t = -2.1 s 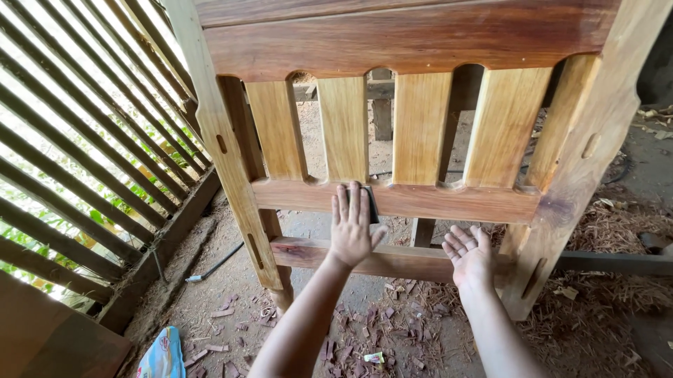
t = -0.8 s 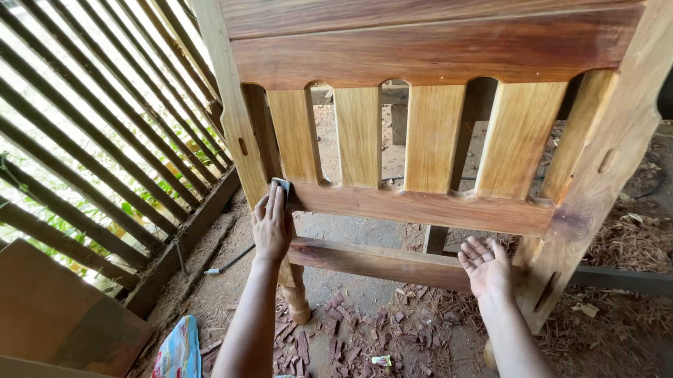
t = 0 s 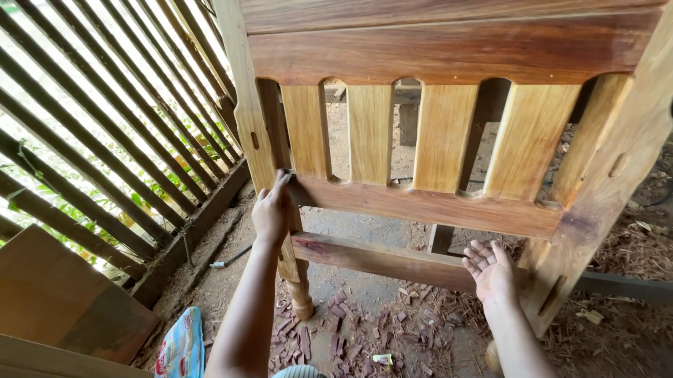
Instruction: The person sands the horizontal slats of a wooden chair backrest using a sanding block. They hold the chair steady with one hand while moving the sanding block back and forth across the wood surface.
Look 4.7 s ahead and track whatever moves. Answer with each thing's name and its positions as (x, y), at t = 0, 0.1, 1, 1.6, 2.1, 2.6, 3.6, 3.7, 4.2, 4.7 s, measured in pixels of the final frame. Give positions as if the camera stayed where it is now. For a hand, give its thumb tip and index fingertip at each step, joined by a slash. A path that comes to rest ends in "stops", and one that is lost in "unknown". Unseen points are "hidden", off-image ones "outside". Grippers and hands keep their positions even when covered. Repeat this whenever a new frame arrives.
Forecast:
left hand: (287, 190)/(285, 174) (293, 179)/(290, 167) (291, 169)/(282, 159) (292, 182)/(281, 169) (291, 190)/(267, 174) (285, 185)/(279, 178) (281, 173)/(277, 169) (282, 171)/(277, 167) (278, 179)/(273, 174) (282, 186)/(275, 181)
right hand: (495, 243)/(483, 246) (495, 243)/(487, 248) (490, 245)/(487, 240) (485, 243)/(484, 240) stops

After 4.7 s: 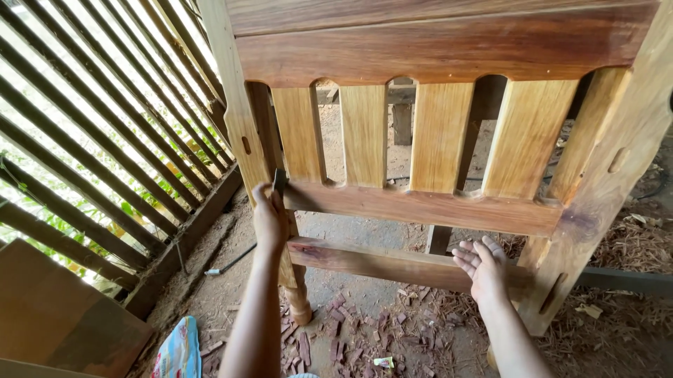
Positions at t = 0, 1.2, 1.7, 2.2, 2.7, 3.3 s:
dark folded sandpaper: (279, 182) (284, 170) (285, 172) (284, 171) (283, 170) (349, 271)
left hand: (276, 189)/(268, 184) (284, 170)/(273, 163) (281, 176)/(273, 173) (282, 172)/(277, 166) (278, 173)/(272, 169) (342, 267)/(341, 262)
right hand: (477, 243)/(479, 239) (475, 243)/(482, 237) (474, 242)/(482, 237) (476, 242)/(479, 237) (476, 245)/(479, 236) (411, 256)/(409, 238)

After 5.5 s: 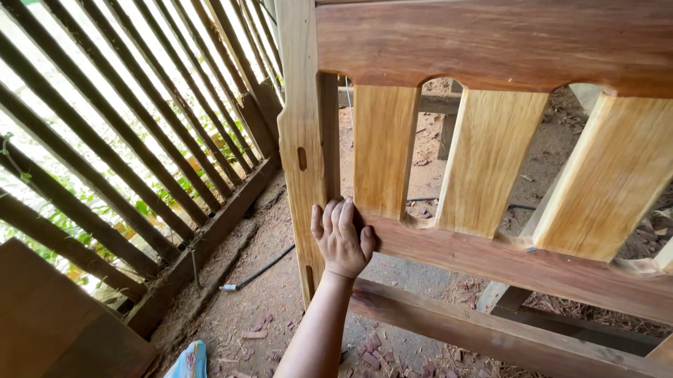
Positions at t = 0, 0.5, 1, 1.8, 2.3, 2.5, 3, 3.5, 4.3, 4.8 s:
dark folded sandpaper: hidden hidden outside (535, 344) (498, 315) (429, 249) (438, 233) (444, 221) (425, 240) (428, 235)
left hand: (367, 225)/(348, 197) (367, 222)/(348, 194) (480, 288)/(484, 242) outside/(563, 358) (496, 336)/(510, 310) (438, 267)/(441, 238) (446, 247)/(436, 231) (435, 215)/(448, 240) (434, 265)/(429, 238) (442, 265)/(441, 229)

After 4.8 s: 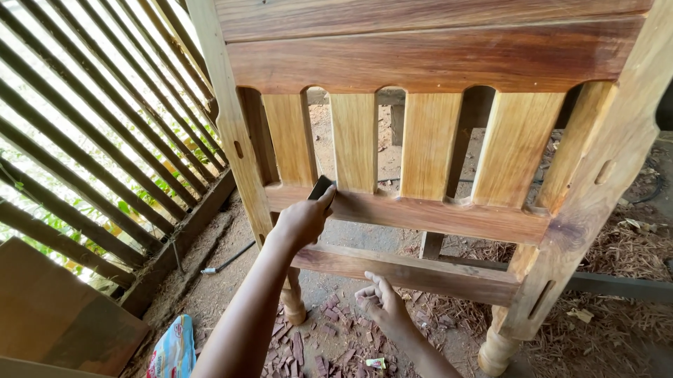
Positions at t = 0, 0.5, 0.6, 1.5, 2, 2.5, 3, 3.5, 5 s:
dark folded sandpaper: (321, 190) (325, 185) (326, 175) (326, 190) (332, 197) (336, 197) (325, 180) stops
left hand: (330, 209)/(332, 186) (339, 204)/(333, 183) (349, 196)/(333, 178) (342, 245)/(327, 184) (355, 213)/(336, 190) (355, 210)/(338, 190) (322, 198)/(323, 174) (318, 202)/(324, 176) (319, 199)/(328, 168)
right hand: (359, 298)/(367, 273) (357, 302)/(366, 275) (356, 303)/(366, 276) (397, 289)/(413, 250) (397, 286)/(411, 249) (396, 283)/(410, 250) (396, 286)/(409, 250) (398, 284)/(410, 249) (397, 278)/(408, 249)

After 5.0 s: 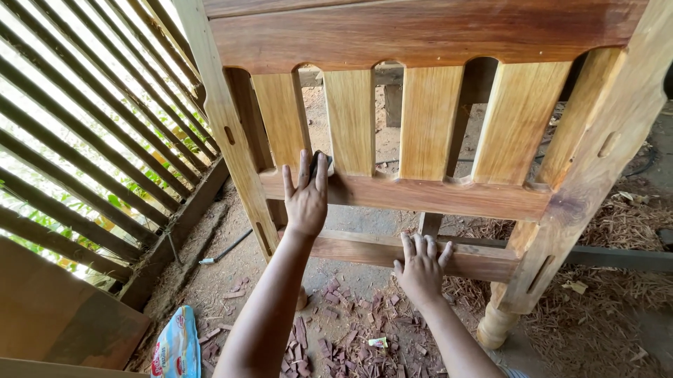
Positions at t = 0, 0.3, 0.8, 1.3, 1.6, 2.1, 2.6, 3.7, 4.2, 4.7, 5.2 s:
dark folded sandpaper: (319, 165) (323, 176) (328, 177) (333, 171) (331, 175) (332, 176) (323, 172) (312, 174) (320, 177) (329, 176) (334, 170)
left hand: (313, 185)/(321, 154) (312, 201)/(322, 171) (333, 200)/(323, 174) (335, 204)/(330, 171) (340, 193)/(324, 172) (339, 207)/(328, 175) (318, 205)/(330, 172) (306, 203)/(318, 175) (328, 202)/(329, 177) (327, 204)/(335, 176) (336, 201)/(336, 171)

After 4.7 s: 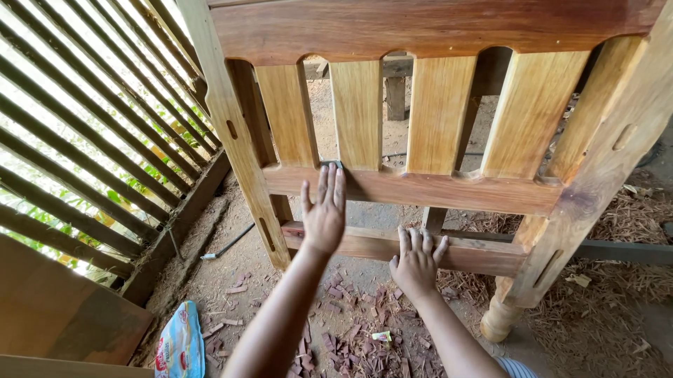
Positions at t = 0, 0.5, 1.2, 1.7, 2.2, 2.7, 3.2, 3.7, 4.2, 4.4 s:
dark folded sandpaper: (331, 169) (336, 163) (327, 163) (330, 160) (315, 168) (315, 139) (310, 106) (326, 169) stops
left hand: (329, 197)/(337, 168) (338, 194)/(339, 163) (316, 196)/(337, 165) (316, 192)/(336, 161) (307, 200)/(319, 173) (294, 173)/(321, 144) (299, 140)/(316, 108) (324, 203)/(329, 171) (313, 191)/(331, 163) (322, 198)/(331, 166)

